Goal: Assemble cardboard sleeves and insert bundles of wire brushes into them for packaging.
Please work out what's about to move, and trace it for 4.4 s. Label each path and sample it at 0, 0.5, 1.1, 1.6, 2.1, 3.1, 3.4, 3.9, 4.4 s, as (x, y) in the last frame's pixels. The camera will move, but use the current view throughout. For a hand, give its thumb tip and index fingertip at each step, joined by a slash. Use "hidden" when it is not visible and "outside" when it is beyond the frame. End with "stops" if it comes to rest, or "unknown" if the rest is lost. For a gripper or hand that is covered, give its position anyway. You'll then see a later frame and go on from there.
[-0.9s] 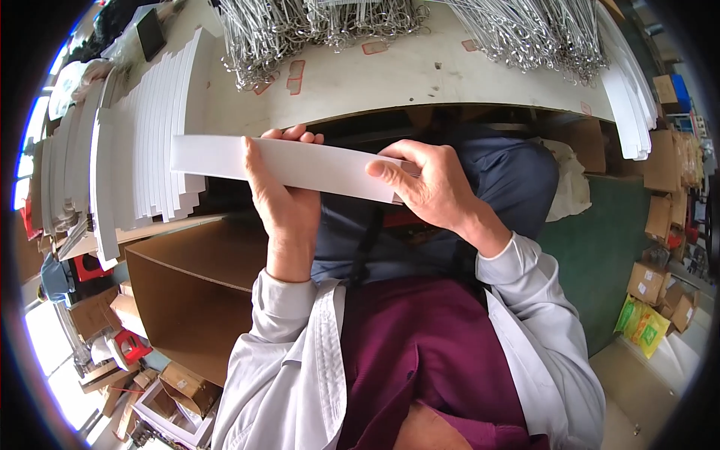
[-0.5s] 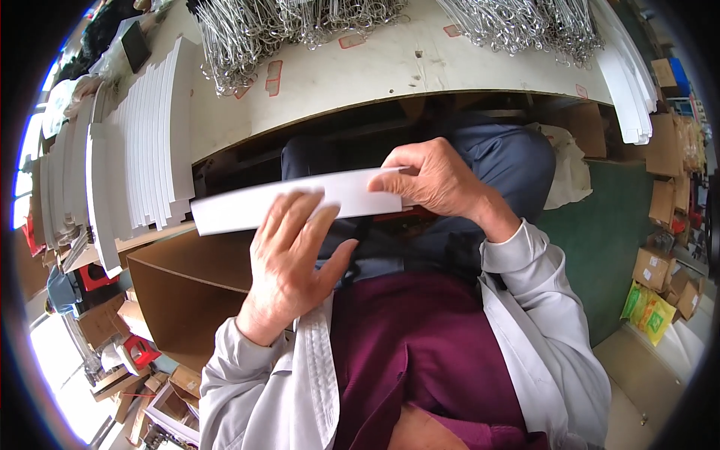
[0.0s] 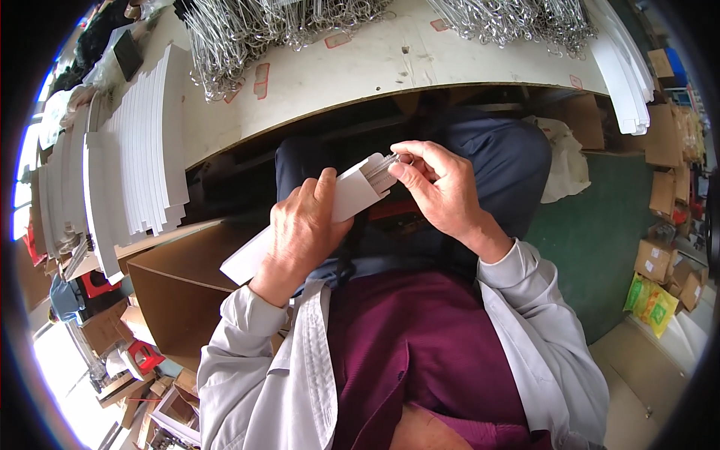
long white cardboard sleeve: (306, 220) (330, 219) (355, 209) (362, 202) (361, 201) (363, 204) (369, 203) (366, 206) (358, 204)
left hand: (341, 212)/(332, 172) (362, 215)/(341, 181) (373, 218)/(350, 184) (378, 222)/(356, 169) (375, 218)/(363, 170) (379, 214)/(357, 177) (382, 212)/(361, 181) (381, 214)/(358, 183) (370, 211)/(351, 183)
right hand: (390, 167)/(395, 152) (391, 170)/(398, 164) (383, 184)/(384, 175) (395, 191)/(383, 182) (388, 191)/(382, 187) (371, 195)/(373, 190) (378, 189)/(380, 191) (376, 194)/(377, 190) (366, 210)/(357, 180)

